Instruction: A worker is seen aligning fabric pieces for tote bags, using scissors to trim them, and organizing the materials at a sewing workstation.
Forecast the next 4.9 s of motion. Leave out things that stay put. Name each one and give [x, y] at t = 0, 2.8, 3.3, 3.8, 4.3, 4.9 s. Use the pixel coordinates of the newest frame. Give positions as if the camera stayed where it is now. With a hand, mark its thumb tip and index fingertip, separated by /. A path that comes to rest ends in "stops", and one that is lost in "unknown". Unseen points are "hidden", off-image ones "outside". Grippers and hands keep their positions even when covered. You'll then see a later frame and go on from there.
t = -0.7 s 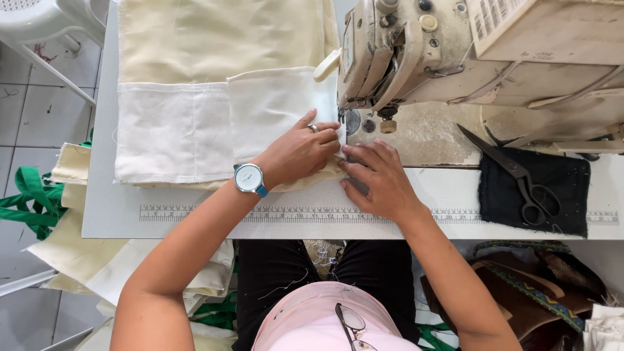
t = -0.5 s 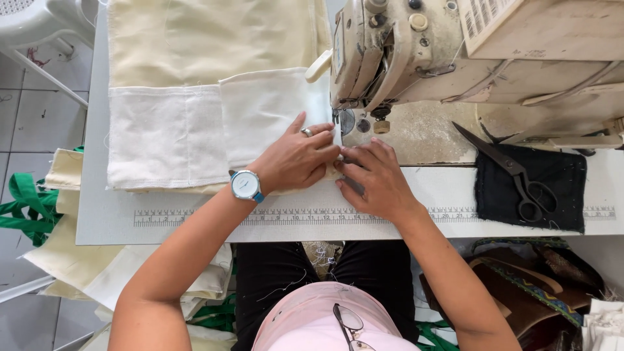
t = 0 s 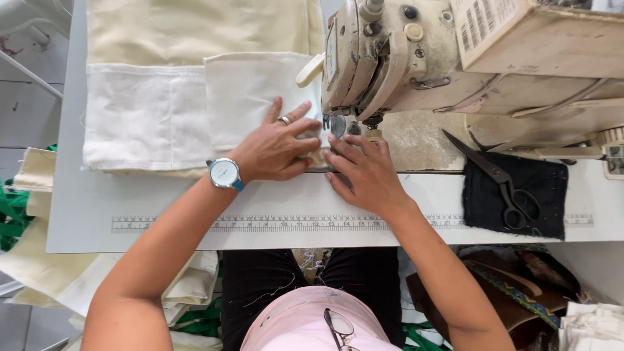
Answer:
black metal scissors: [501, 177] [502, 174] [479, 196] [317, 211] [320, 227] [311, 254]
cream and white tote bag with green handles: [203, 62] [105, 122] [104, 117] [99, 112] [86, 140] [93, 170]
white fabric pocket piece: [263, 105] [187, 130] [184, 127] [180, 125] [166, 174] [140, 223]
left hand: [308, 161]/[324, 145] [260, 143]/[256, 118] [276, 148]/[271, 123] [277, 165]/[269, 124] [260, 198]/[252, 161] [227, 166]/[234, 162]
right hand: [327, 172]/[325, 156] [517, 209]/[527, 202] [480, 233]/[495, 234] [350, 225]/[344, 242] [344, 259]/[342, 264] [332, 291]/[340, 296]

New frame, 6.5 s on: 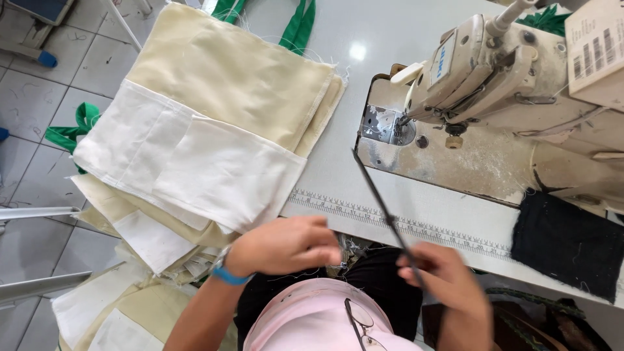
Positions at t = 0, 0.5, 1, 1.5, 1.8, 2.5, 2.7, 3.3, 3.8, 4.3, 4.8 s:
black metal scissors: [388, 218] [559, 216] stops
cream and white tote bag with green handles: [202, 114] [202, 114] [209, 118] [219, 97] [217, 88] [241, 95] [240, 99] [251, 98] [286, 108] [277, 103] [267, 105]
white fabric pocket piece: [229, 175] [255, 178] [315, 224] [339, 191] [330, 187] [342, 187] [339, 191] [346, 192] [341, 202] [341, 204] [318, 200]
left hand: [335, 236]/[325, 235] [237, 171]/[224, 188] [307, 186]/[303, 154] [284, 177]/[274, 153] [262, 154]/[260, 152] [274, 192]/[274, 175] [270, 181]/[273, 181] [308, 194]/[310, 182] [326, 208]/[332, 198] [320, 202]/[326, 196] [282, 216]/[280, 216]
right hand: [407, 272]/[406, 265] [560, 256]/[573, 243] [378, 255]/[370, 240] [318, 206]/[318, 189] [289, 201]/[286, 170] [284, 203]/[281, 196] [277, 215]/[270, 202] [312, 211]/[311, 192] [309, 215]/[308, 194] [362, 189]/[353, 177] [352, 175]/[332, 164]

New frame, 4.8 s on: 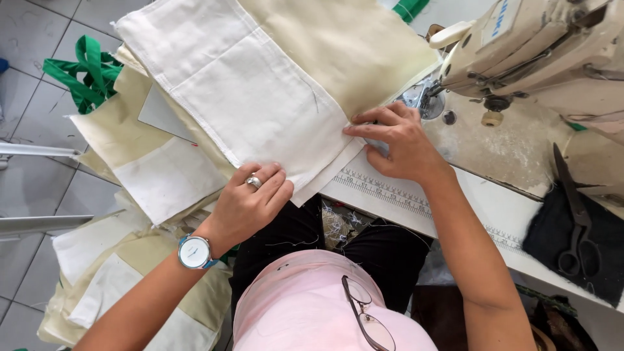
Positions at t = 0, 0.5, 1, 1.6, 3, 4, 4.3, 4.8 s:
cream and white tote bag with green handles: [285, 57] [286, 57] [296, 43] [291, 35] [292, 34] [291, 35] [291, 34] [295, 43]
white fabric pocket piece: [330, 172] [329, 173] [318, 150] [326, 145] [333, 136] [333, 132] [335, 134] [327, 138]
left hand: [288, 184]/[286, 184] [299, 196]/[292, 191] [296, 184]/[288, 175] [315, 162]/[299, 156] [329, 147]/[321, 141] [324, 135]/[315, 134] [326, 141]/[320, 141] [334, 168]/[319, 147]
right hand: [368, 149]/[349, 134] [372, 146]/[347, 131] [345, 141]/[341, 128] [343, 141]/[342, 129] [342, 131]/[344, 126] [344, 120]/[350, 120] [346, 128]/[352, 125] [347, 126]/[347, 125]

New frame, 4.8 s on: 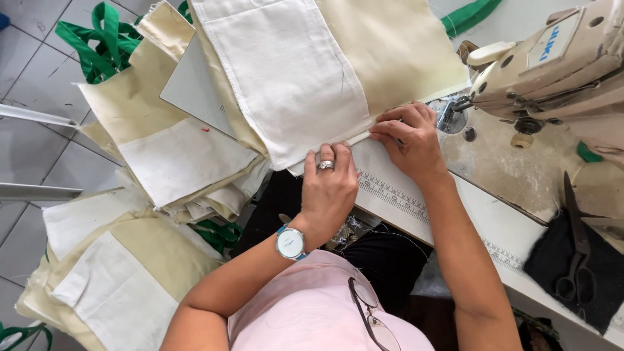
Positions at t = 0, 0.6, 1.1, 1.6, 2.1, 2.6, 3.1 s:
white fabric pocket piece: [351, 141] [326, 155] [327, 153] [348, 144] [357, 139] [358, 138] [357, 134]
left hand: [354, 173]/[343, 150] [290, 172]/[284, 173] [282, 164]/[286, 165] [333, 157]/[342, 154] [337, 147]/[342, 145] [343, 140]/[340, 141] [339, 137]/[333, 141]

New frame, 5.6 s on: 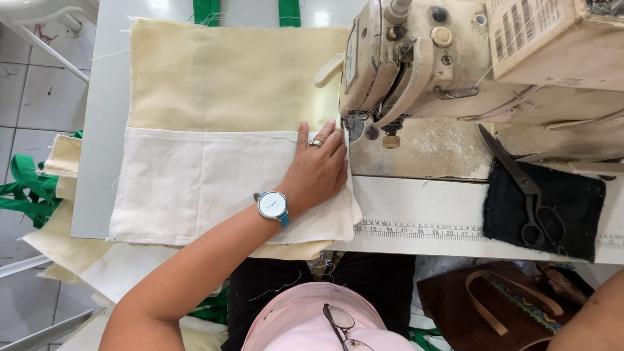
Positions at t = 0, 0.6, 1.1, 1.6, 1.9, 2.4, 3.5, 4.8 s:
cream and white tote bag with green handles: [237, 132] [234, 123] [237, 120] [243, 116] [272, 120] [280, 121] stops
left hand: [346, 163]/[346, 144] [345, 151]/[342, 134] [344, 146]/[339, 147] [346, 150]/[343, 145] [349, 151]/[346, 142] [344, 150]/[346, 135] [339, 148]/[330, 141] [340, 149]/[333, 139]

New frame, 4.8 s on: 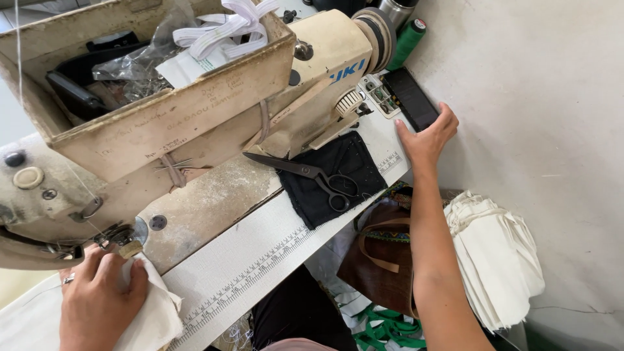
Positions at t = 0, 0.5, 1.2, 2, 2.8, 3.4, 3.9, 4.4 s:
right hand: [400, 122]/[439, 105] [405, 124]/[432, 120] [401, 121]/[416, 92] [401, 122]/[431, 102] [401, 121]/[421, 118] [402, 122]/[443, 105] stops

